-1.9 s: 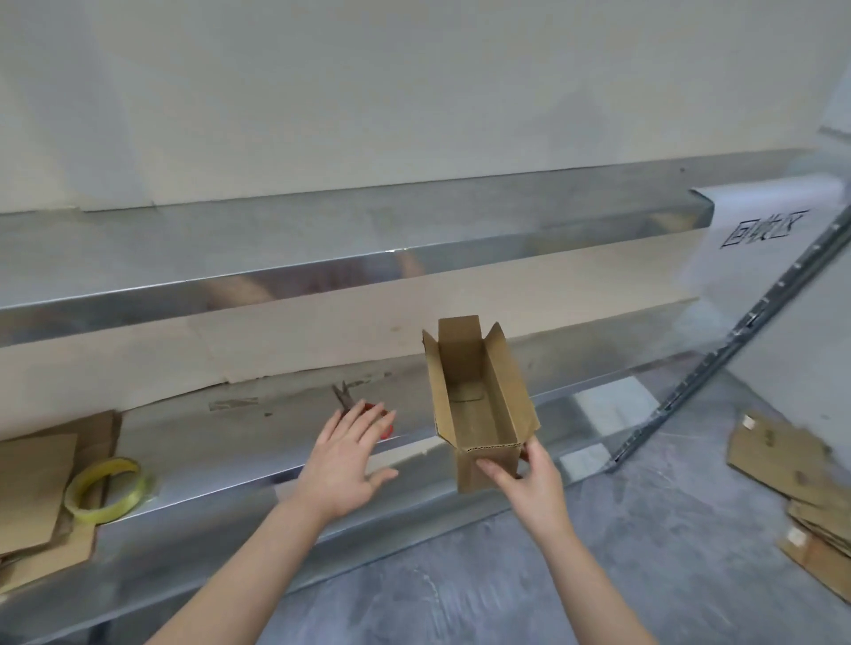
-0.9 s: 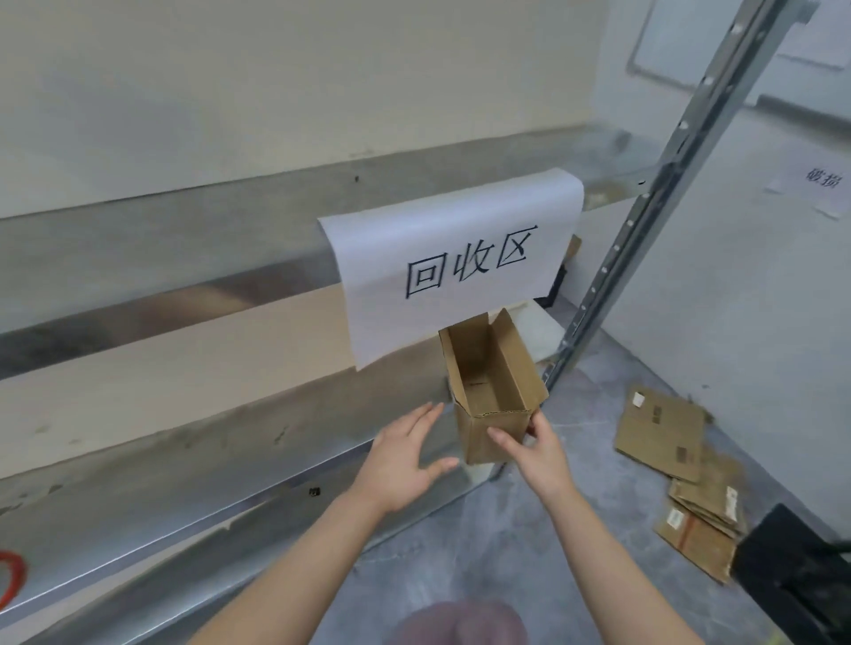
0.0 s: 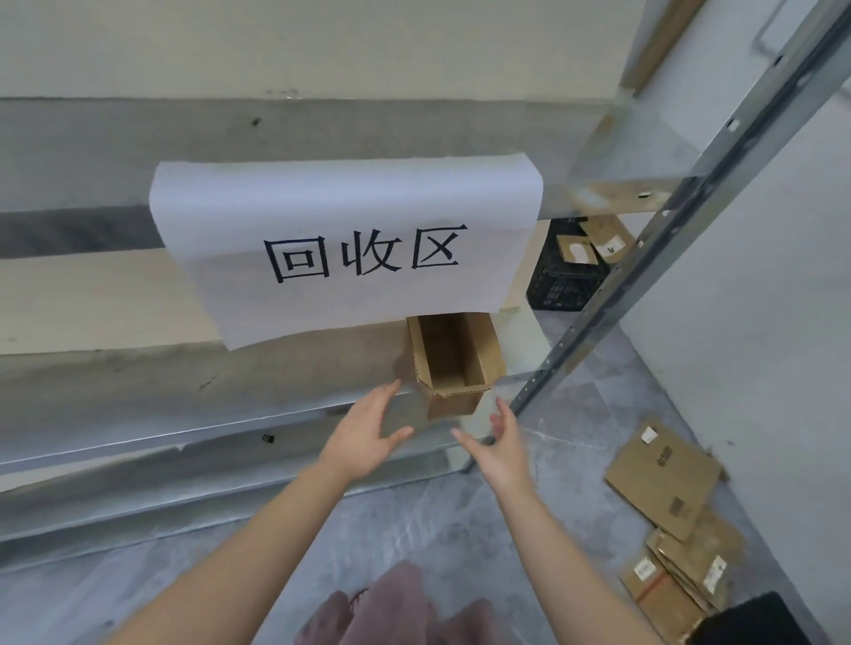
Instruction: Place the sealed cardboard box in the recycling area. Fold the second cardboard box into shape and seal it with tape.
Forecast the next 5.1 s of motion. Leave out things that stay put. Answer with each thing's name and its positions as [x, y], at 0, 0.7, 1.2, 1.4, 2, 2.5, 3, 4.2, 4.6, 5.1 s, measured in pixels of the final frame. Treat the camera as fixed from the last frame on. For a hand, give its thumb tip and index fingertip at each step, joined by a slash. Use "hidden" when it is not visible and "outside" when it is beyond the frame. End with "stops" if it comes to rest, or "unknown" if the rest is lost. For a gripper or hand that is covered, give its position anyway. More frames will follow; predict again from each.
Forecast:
left hand: [411, 424]/[396, 377] outside outside outside outside outside outside outside outside outside
right hand: [450, 428]/[495, 398] [33, 540]/[77, 468] outside outside outside outside outside outside outside outside

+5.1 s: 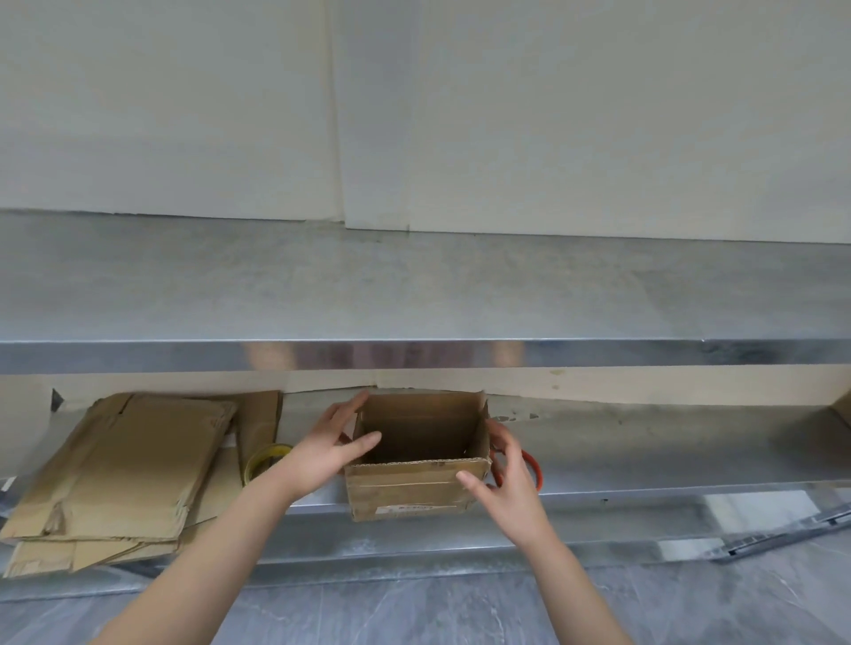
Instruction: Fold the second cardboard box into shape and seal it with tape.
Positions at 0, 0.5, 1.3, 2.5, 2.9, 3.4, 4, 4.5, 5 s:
left hand: [380, 434]/[374, 389] [384, 479]/[379, 440] [383, 477]/[374, 426] [387, 478]/[376, 435] [389, 480]/[383, 426] [337, 496]/[327, 446] [272, 520]/[280, 484] [258, 531]/[260, 508] [246, 490]/[245, 484]
right hand: [455, 470]/[486, 420] [457, 478]/[460, 449] [454, 453]/[457, 422] [455, 460]/[459, 434] [453, 462]/[462, 427] [385, 488]/[380, 449] [300, 502]/[305, 456] [317, 484]/[318, 469] [296, 483]/[299, 480]

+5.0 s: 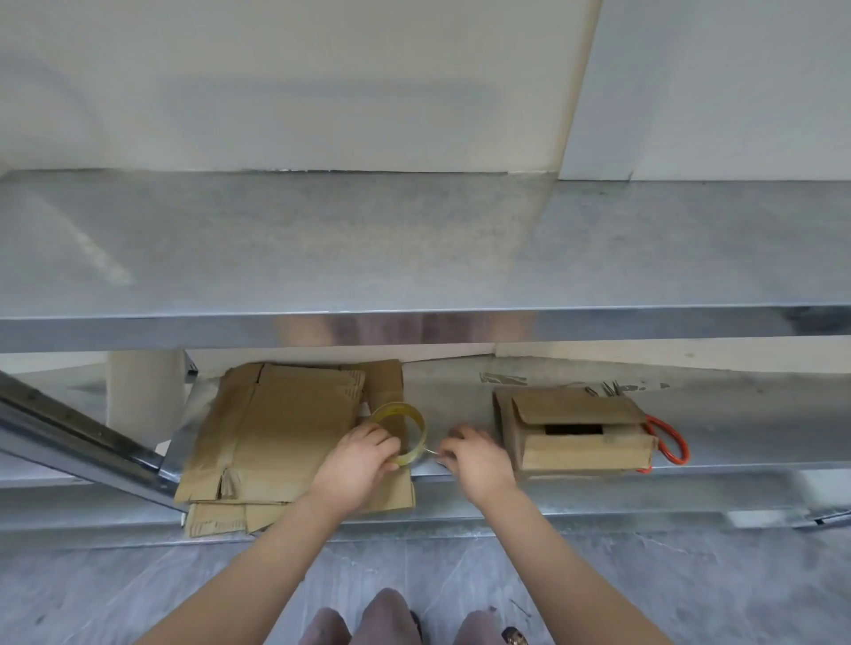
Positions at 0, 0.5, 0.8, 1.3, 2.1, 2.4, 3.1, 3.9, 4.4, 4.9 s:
yellow tape roll: [396, 434] [399, 440] [405, 443] [435, 448] [564, 477] [607, 507] [556, 446] [551, 425] [556, 417] [547, 413]
left hand: [398, 459]/[394, 454] [401, 462]/[395, 456] [408, 465]/[400, 460] [434, 455]/[429, 441] [559, 477]/[554, 444] [582, 492]/[574, 457] [562, 456]/[540, 428] [554, 430]/[535, 413] [558, 426]/[541, 407] [546, 424]/[533, 409]
right hand: [438, 452]/[437, 449] [427, 476]/[426, 456] [438, 458]/[441, 458] [486, 454]/[486, 459] [664, 477]/[663, 485] [685, 454]/[683, 464] [662, 443]/[661, 450] [644, 429]/[643, 433] [630, 423]/[626, 428] [631, 442]/[619, 422]

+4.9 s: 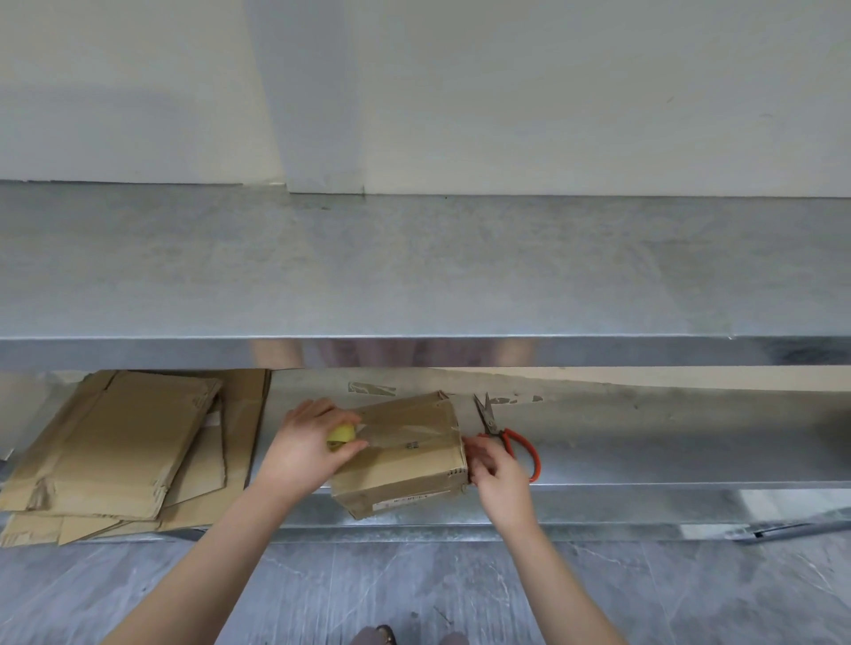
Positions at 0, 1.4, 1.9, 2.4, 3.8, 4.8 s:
cardboard box with torn white label: [402, 453] [394, 456] [398, 456] [392, 455] [382, 456] [382, 456]
yellow tape roll: [340, 432] [282, 459] [297, 462] [287, 461] [283, 471] [273, 471]
red-handled scissors: [503, 439] [503, 439] [503, 439] [503, 439] [485, 505] [310, 544]
left hand: [365, 442]/[358, 425] [305, 464]/[293, 441] [320, 464]/[312, 435] [305, 467]/[301, 443] [302, 471]/[300, 450] [293, 465]/[291, 451]
right hand: [473, 461]/[461, 439] [437, 465]/[446, 419] [440, 470]/[456, 425] [437, 472]/[456, 427] [486, 556]/[497, 520] [288, 547]/[316, 559]

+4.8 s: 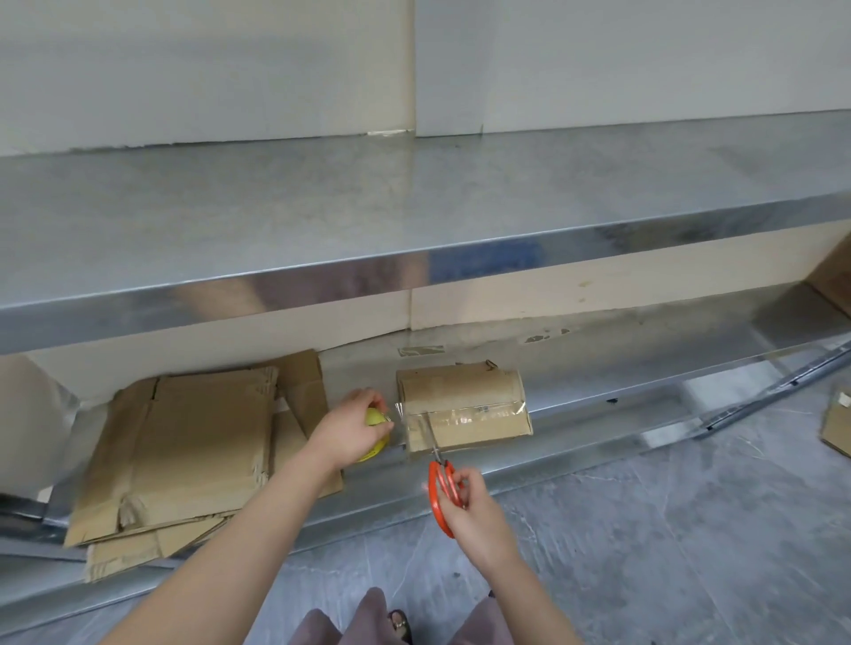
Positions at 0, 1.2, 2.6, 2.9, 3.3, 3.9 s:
red-handled scissors: [441, 475] [411, 470] [501, 447] [551, 378] [546, 364] [545, 365]
right hand: [423, 482]/[445, 490] [414, 476]/[420, 484] [496, 458]/[507, 430] [555, 398]/[566, 374] [553, 396]/[549, 360] [488, 394]/[487, 364]

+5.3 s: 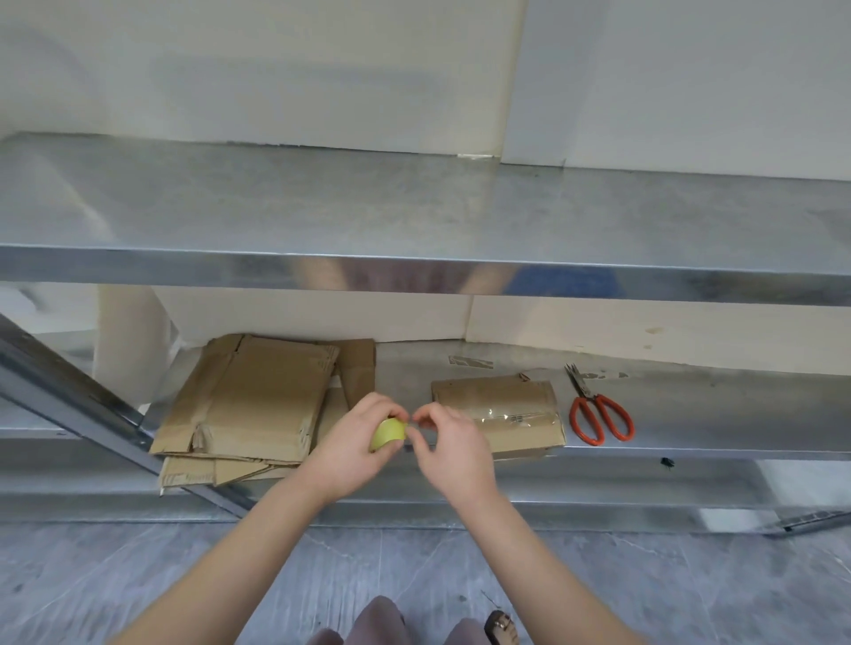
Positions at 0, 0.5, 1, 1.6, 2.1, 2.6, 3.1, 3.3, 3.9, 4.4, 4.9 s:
cardboard box with torn white label: [500, 416] [500, 416] [500, 416] [500, 416] [500, 416] [500, 416] [494, 410] [496, 406] [500, 411] [500, 435] [486, 389]
yellow tape roll: [387, 432] [348, 408] stops
left hand: [403, 440]/[407, 418] [357, 451]/[359, 400] [360, 437]/[369, 402] [377, 430]/[377, 407] [374, 428]/[374, 398] [469, 474]/[459, 424] [470, 433]/[438, 392] [481, 428]/[441, 393] [472, 450]/[453, 375] [481, 492]/[448, 415] [478, 439]/[460, 397]
right hand: [408, 427]/[413, 422] [381, 446]/[382, 452] [396, 442]/[391, 446] [397, 427]/[411, 413] [394, 459]/[389, 437] [531, 447]/[537, 413] [528, 432]/[537, 400] [532, 429]/[539, 393] [519, 453]/[567, 428] [474, 492]/[537, 434] [492, 444]/[515, 383]

